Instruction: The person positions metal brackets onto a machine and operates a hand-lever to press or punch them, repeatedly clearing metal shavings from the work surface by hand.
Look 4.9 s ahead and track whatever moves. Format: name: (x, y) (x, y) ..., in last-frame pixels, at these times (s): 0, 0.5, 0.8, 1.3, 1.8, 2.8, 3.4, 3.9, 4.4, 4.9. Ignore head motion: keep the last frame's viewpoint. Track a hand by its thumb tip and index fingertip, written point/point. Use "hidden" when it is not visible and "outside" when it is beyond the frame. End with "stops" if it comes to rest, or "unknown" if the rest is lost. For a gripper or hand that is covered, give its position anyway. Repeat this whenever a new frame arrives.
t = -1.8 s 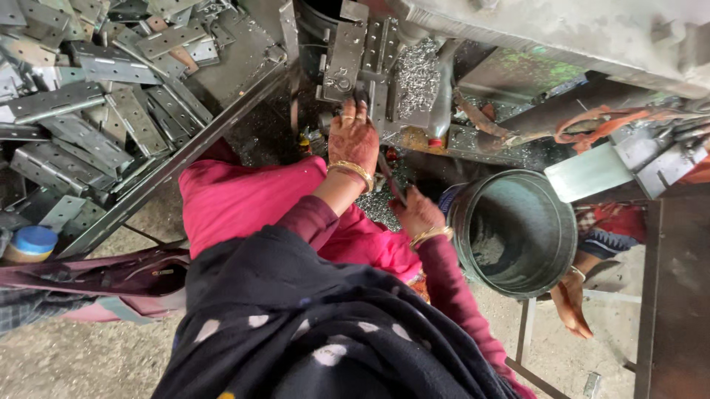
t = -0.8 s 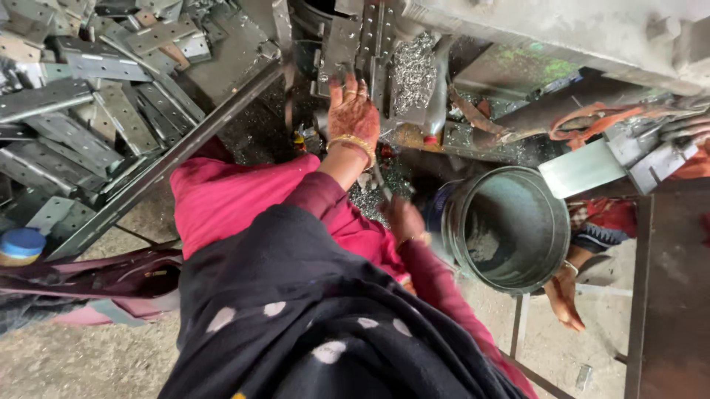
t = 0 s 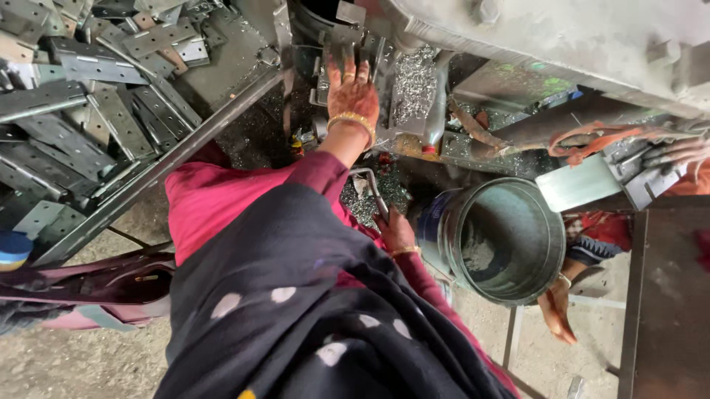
bent metal hand lever: (376, 193) (379, 194) (382, 187) (384, 186) (382, 190) (382, 186) (386, 191) (384, 195) (401, 170) (383, 157)
perforated steel hinge: (373, 61) (378, 49) (379, 113) (377, 103) (375, 91) (369, 70) (382, 50) (373, 50) stops
perforated steel hinge: hidden hidden hidden hidden hidden hidden hidden hidden (349, 141) (361, 105)
left hand: (364, 96)/(367, 83) (370, 84)/(380, 67) (356, 145)/(360, 134) (373, 125)/(370, 113) (368, 115)/(365, 97) (362, 99)/(355, 102) (371, 89)/(372, 68) (179, 43)/(172, 31) (337, 160)/(339, 140) (355, 107)/(347, 92)
right hand: (376, 216)/(387, 216) (376, 215)/(389, 218) (379, 206)/(394, 203) (381, 206)/(395, 201) (379, 206)/(392, 204) (381, 215)/(392, 216) (376, 213)/(386, 214) (381, 220)/(394, 219) (348, 187)/(359, 150) (387, 167)/(403, 138)

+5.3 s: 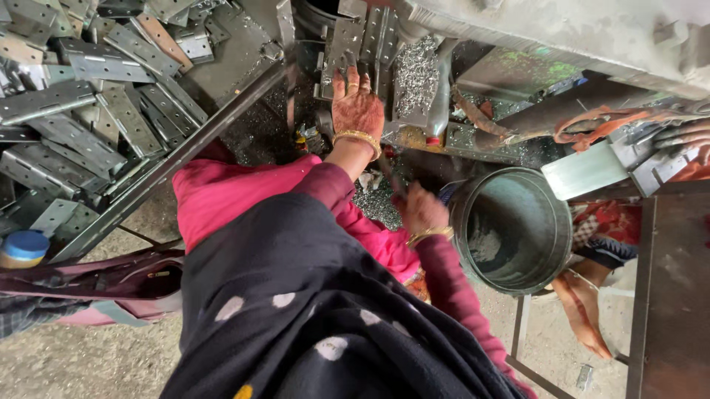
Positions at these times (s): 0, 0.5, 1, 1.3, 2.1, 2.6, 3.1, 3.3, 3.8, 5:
perforated steel hinge: (377, 75) (377, 54) (384, 50) (384, 38) (378, 89) (379, 83) (381, 75) (376, 64) (376, 50) (373, 30)
left hand: (373, 104)/(367, 94) (371, 91)/(369, 75) (374, 86)/(371, 75) (378, 75)/(377, 61) (380, 99)/(373, 82) (371, 108)/(367, 89) (371, 98)/(365, 94) (367, 93)/(363, 91) (369, 86)/(367, 66) (204, 38)/(205, 35)
right hand: (392, 201)/(408, 196) (384, 204)/(397, 204) (385, 205)/(397, 207) (382, 208)/(393, 209) (388, 198)/(403, 190) (381, 209)/(395, 207) (382, 211)/(396, 211) (385, 209)/(396, 213) (381, 208)/(394, 206) (394, 197)/(404, 191)

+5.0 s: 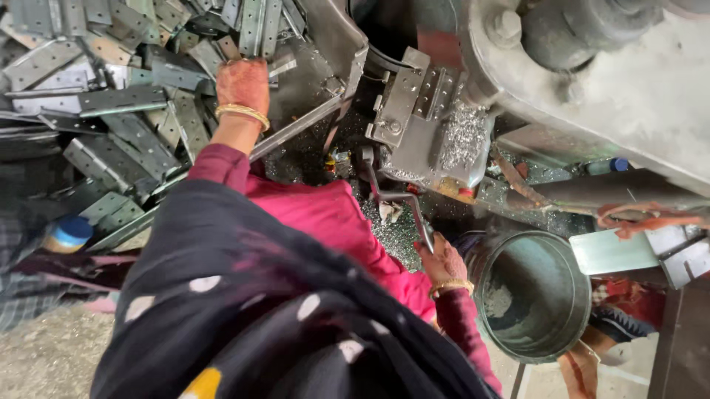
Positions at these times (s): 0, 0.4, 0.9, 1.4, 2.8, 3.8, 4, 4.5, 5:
bent metal hand lever: (419, 218) (408, 215) (404, 226) (412, 219) (410, 218) (409, 230) (417, 221) (410, 222) (402, 223)
perforated steel hinge: (266, 69) (403, 143) (421, 137) (435, 124) (422, 153) (427, 156) (419, 152) (426, 144) (429, 119)
left hand: (256, 66)/(257, 62) (384, 137)/(392, 114) (408, 156)/(403, 147) (407, 151)/(407, 137) (397, 175)/(401, 159) (406, 164)/(409, 146) (399, 166)/(400, 148) (407, 161)/(400, 146) (413, 142)/(409, 126)
right hand: (417, 242)/(427, 236) (407, 240)/(422, 231) (401, 246)/(416, 245) (404, 246)/(415, 247) (406, 241)/(421, 239) (396, 251)/(408, 252) (413, 245)/(427, 237) (405, 248)/(417, 243) (400, 246)/(409, 247)

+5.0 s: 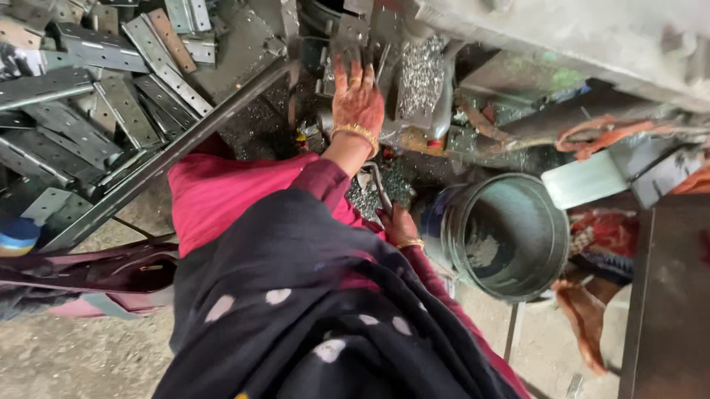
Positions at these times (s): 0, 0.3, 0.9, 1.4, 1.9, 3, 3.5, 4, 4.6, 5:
perforated steel hinge: (379, 64) (382, 65) (391, 47) (379, 44) (379, 44) (379, 44) hidden hidden hidden hidden
perforated steel hinge: hidden hidden hidden hidden (189, 46) (375, 90) (375, 68) (382, 59) (373, 105) (377, 88)
left hand: (376, 98)/(372, 84) (367, 98)/(366, 95) (381, 87)/(382, 69) (212, 40)/(182, 16) (219, 69)/(216, 46) (367, 116)/(361, 97) (371, 100)/(367, 86) (372, 94)/(371, 83) (356, 139)/(358, 119) (384, 119)/(379, 117)
right hand: (381, 211)/(391, 211) (387, 217)/(398, 216) (381, 213)/(387, 206) (388, 204)/(396, 199) (388, 204)/(402, 186) (382, 211)/(394, 211) (374, 214)/(385, 216) (378, 215)/(392, 219) (379, 208)/(393, 207) (381, 207)/(395, 204)

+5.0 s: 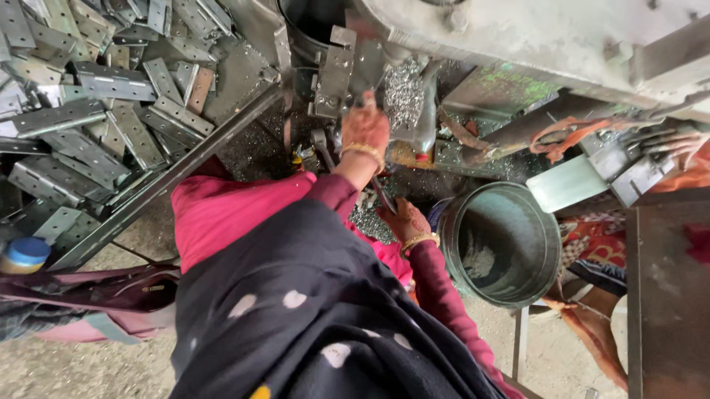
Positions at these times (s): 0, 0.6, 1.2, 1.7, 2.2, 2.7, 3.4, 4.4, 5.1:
perforated steel hinge: (367, 98) (367, 101) (364, 91) (360, 79) (367, 68) (369, 71) (369, 71) (369, 71) hidden
perforated steel hinge with rusty side: hidden hidden hidden hidden hidden hidden (196, 68) (365, 124) (364, 104)
left hand: (376, 126)/(371, 124) (356, 118)/(354, 100) (354, 122)/(352, 112) (351, 108)/(349, 96) (352, 97)/(358, 73) (206, 88)/(190, 71) (204, 94)/(189, 57) (369, 149)/(375, 132) (355, 124)/(351, 113)
right hand: (378, 210)/(392, 207) (375, 216)/(389, 217) (381, 219)/(396, 221) (374, 225)/(388, 226) (372, 223)/(385, 224) (376, 229)/(388, 230) (383, 215)/(398, 204) (392, 219)/(408, 197) (385, 213)/(397, 204)

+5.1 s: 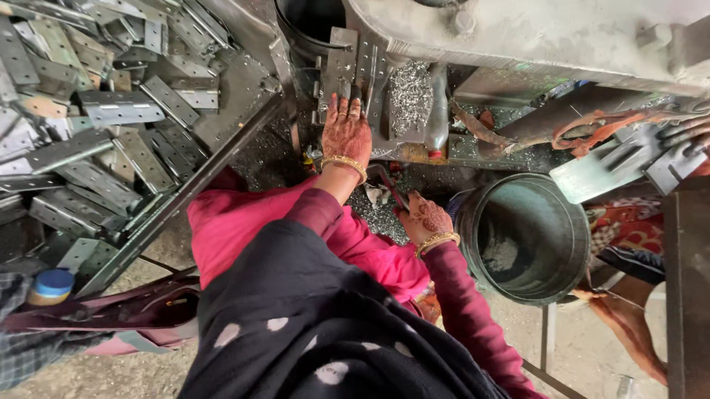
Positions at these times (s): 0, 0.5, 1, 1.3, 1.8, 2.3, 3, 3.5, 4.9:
bent metal hand lever: (393, 188) (393, 193) (386, 201) (387, 189) (389, 209) (394, 195) (389, 197) (388, 189) (387, 197)
perforated steel hinge with rusty side: (372, 100) (372, 77) (371, 76) (370, 66) (377, 78) (371, 146) (369, 116) (368, 105) (377, 95)
left hand: (363, 122)/(358, 110) (368, 113)/(364, 102) (369, 104)/(362, 91) (367, 105)/(364, 89) (375, 105)/(372, 94) (370, 160)/(374, 143) (362, 138)/(361, 119) (363, 121)/(357, 107) (368, 111)/(372, 88)
right hand: (399, 212)/(410, 202) (395, 222)/(408, 221) (388, 223)/(402, 219) (389, 219)/(403, 222) (389, 232)/(402, 233) (394, 219)/(409, 207) (393, 222)/(406, 209) (393, 213)/(406, 202) (388, 222)/(400, 221)

